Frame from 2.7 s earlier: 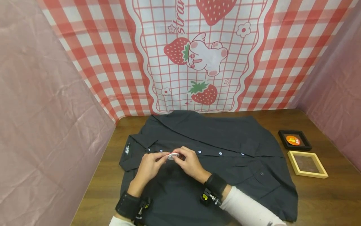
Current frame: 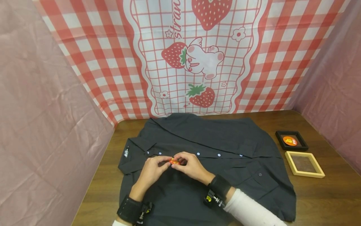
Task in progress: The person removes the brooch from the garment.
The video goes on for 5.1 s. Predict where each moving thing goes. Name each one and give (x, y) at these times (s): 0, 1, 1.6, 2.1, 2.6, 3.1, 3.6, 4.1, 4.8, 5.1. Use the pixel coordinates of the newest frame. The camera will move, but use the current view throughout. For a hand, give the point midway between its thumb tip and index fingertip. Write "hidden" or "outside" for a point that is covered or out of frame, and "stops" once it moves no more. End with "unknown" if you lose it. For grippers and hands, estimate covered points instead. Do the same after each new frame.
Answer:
round red and yellow brooch: (174, 162) (175, 162) (178, 161) (180, 158) (183, 157) (186, 152) (189, 152) (193, 153) (202, 148) (206, 147)
right hand: (176, 163) (177, 163) (180, 162) (182, 160) (185, 159) (187, 154) (190, 154) (193, 155) (202, 149) (206, 148)

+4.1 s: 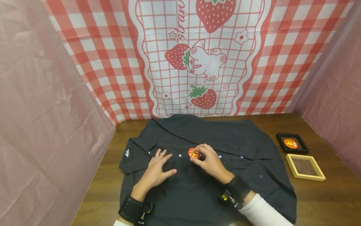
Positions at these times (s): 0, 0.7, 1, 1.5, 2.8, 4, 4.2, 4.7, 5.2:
round red and yellow brooch: (194, 154) (203, 149) (207, 148) (214, 148) (227, 148) (242, 150) (245, 150) (256, 152) (262, 154)
right hand: (195, 155) (204, 150) (208, 149) (214, 148) (228, 148) (242, 150) (246, 150) (256, 152) (262, 153)

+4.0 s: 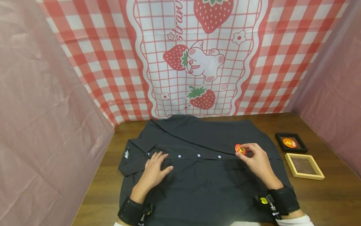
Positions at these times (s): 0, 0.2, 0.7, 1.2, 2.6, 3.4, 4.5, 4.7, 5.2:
round red and yellow brooch: (241, 150) (244, 150) (255, 151) (261, 154) (289, 154) (298, 157) (299, 160) stops
right hand: (241, 150) (245, 150) (255, 151) (262, 153) (288, 153) (297, 155) (300, 160) (300, 160) (300, 163)

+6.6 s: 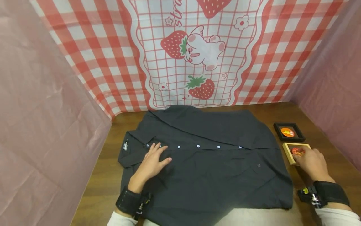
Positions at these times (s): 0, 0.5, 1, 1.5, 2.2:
right hand: (299, 152) (301, 152) (302, 150) (297, 145) unknown

